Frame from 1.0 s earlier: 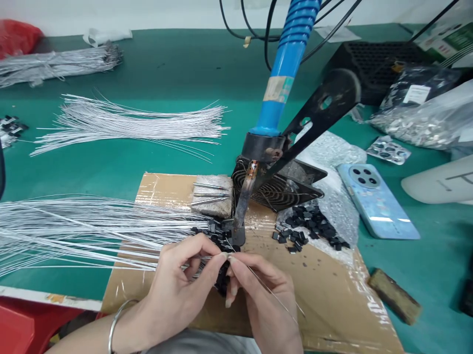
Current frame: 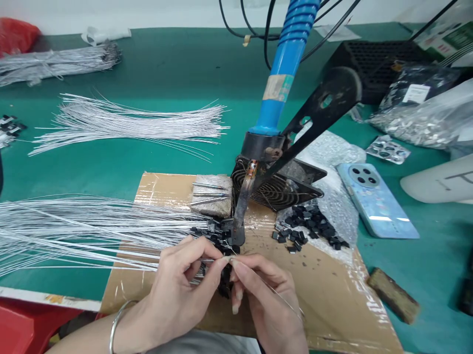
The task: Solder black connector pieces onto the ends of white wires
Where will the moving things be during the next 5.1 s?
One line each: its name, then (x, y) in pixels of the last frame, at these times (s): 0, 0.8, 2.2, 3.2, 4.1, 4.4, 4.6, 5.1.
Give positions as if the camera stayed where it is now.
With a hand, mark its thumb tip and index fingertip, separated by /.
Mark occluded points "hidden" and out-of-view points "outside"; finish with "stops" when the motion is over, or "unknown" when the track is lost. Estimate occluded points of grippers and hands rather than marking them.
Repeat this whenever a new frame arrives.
thin silver solder wire: (270, 287) (269, 281) (323, 278) (320, 292) (278, 291) (278, 292) (284, 310) (277, 297)
small black connector: hidden hidden (284, 235) (279, 252) (232, 261) (232, 261) (231, 260) (229, 250)
left hand: (218, 258)/(220, 274) (219, 262)/(221, 278) (217, 251)/(221, 261) (217, 253)/(219, 262) (226, 261)/(225, 273) (225, 260)/(225, 272) (226, 258)/(225, 270) (225, 250)/(224, 260)
right hand: (236, 264)/(231, 265) (238, 266)/(235, 277) (286, 236)/(288, 233) (278, 255)/(278, 255) (239, 259)/(233, 256) (239, 259)/(232, 256) (257, 261)/(239, 248) (259, 270)/(260, 292)

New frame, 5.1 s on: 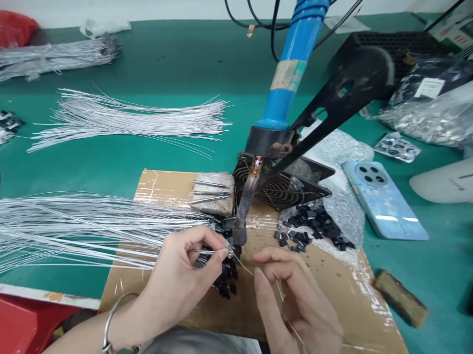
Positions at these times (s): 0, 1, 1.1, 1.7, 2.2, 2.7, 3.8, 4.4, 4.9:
thin silver solder wire: (279, 300) (277, 278) stops
small black connector: (230, 250) (233, 234) stops
left hand: (226, 250)/(225, 260) (228, 234)/(228, 241) (228, 234)/(228, 242) (227, 232)/(229, 240) (227, 232)/(229, 240) (227, 234)/(228, 240) (227, 233)/(229, 239) (227, 234)/(228, 240) (227, 234)/(227, 243)
right hand: (261, 272)/(262, 294) (259, 249)/(262, 276) (259, 249)/(263, 276) (261, 249)/(265, 275) (261, 247)/(265, 275) (263, 248)/(265, 275) (259, 247)/(262, 274) stops

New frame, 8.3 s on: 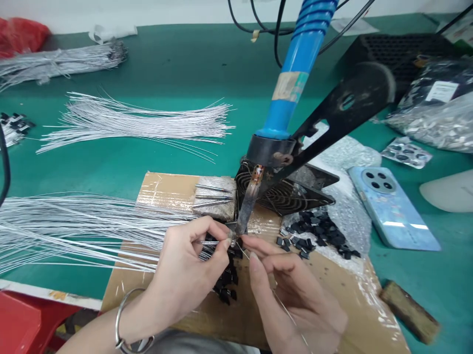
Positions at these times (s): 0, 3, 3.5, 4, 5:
thin silver solder wire: (275, 295) hidden hidden (285, 325) (275, 297)
pair of white wires: (132, 242) (97, 176) stops
small black connector: (233, 241) (192, 228) stops
pair of white wires: hidden (145, 144) (132, 142) (139, 254) (130, 259)
left hand: (228, 241)/(229, 249) (172, 160)/(185, 156) (173, 143)/(180, 144) (176, 266)/(191, 276) (222, 281)/(223, 294)

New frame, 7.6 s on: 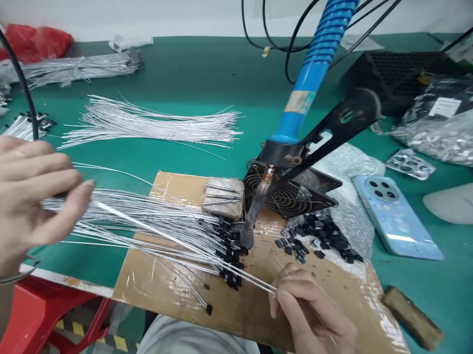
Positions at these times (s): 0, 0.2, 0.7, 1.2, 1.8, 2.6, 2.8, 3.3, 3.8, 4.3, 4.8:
thin silver solder wire: (299, 293) (282, 290) (275, 286) (299, 289) (277, 287) (277, 279) (276, 281) (277, 282) (276, 282) (291, 291) (276, 285)
pair of white wires: (166, 237) (158, 238) (148, 228) (147, 243) (148, 229) (147, 234) (147, 233) (147, 238) (147, 238) (146, 236) (146, 232)
left hand: (105, 196)/(80, 205) (123, 196)/(119, 203) (232, 291)/(252, 282) (233, 259)/(231, 274) (235, 254)/(227, 271) (236, 258)/(227, 274) (236, 256)/(226, 272) (232, 252)/(229, 268) (232, 252)/(230, 268) (231, 249)/(227, 264) (229, 248)/(228, 264)
right hand: (278, 286)/(276, 310) (266, 283)/(264, 302) (254, 285)/(250, 294) (272, 263)/(254, 260) (245, 265)/(240, 260) (248, 263)/(242, 271) (248, 263)/(241, 270) (247, 258)/(239, 260) (250, 257)/(242, 264) (258, 253)/(245, 250) (243, 260)/(238, 257)

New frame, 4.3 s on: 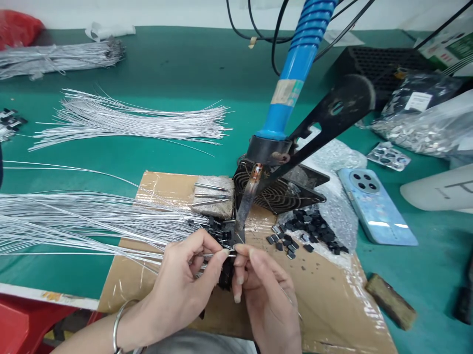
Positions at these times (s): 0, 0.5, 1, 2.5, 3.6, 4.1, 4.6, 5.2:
thin silver solder wire: (282, 291) (268, 286) (269, 285) (288, 283) (331, 293) (289, 292) (288, 295) (288, 308)
small black connector: hidden hidden hidden hidden (283, 256) (236, 257) (234, 258) (231, 253)
right hand: (249, 254)/(236, 251) (235, 262)/(230, 260) (237, 262)/(231, 263) (292, 265)/(263, 259) (286, 256)/(291, 261) (242, 253)/(241, 255) (240, 253)/(238, 256) (272, 260)/(260, 250)

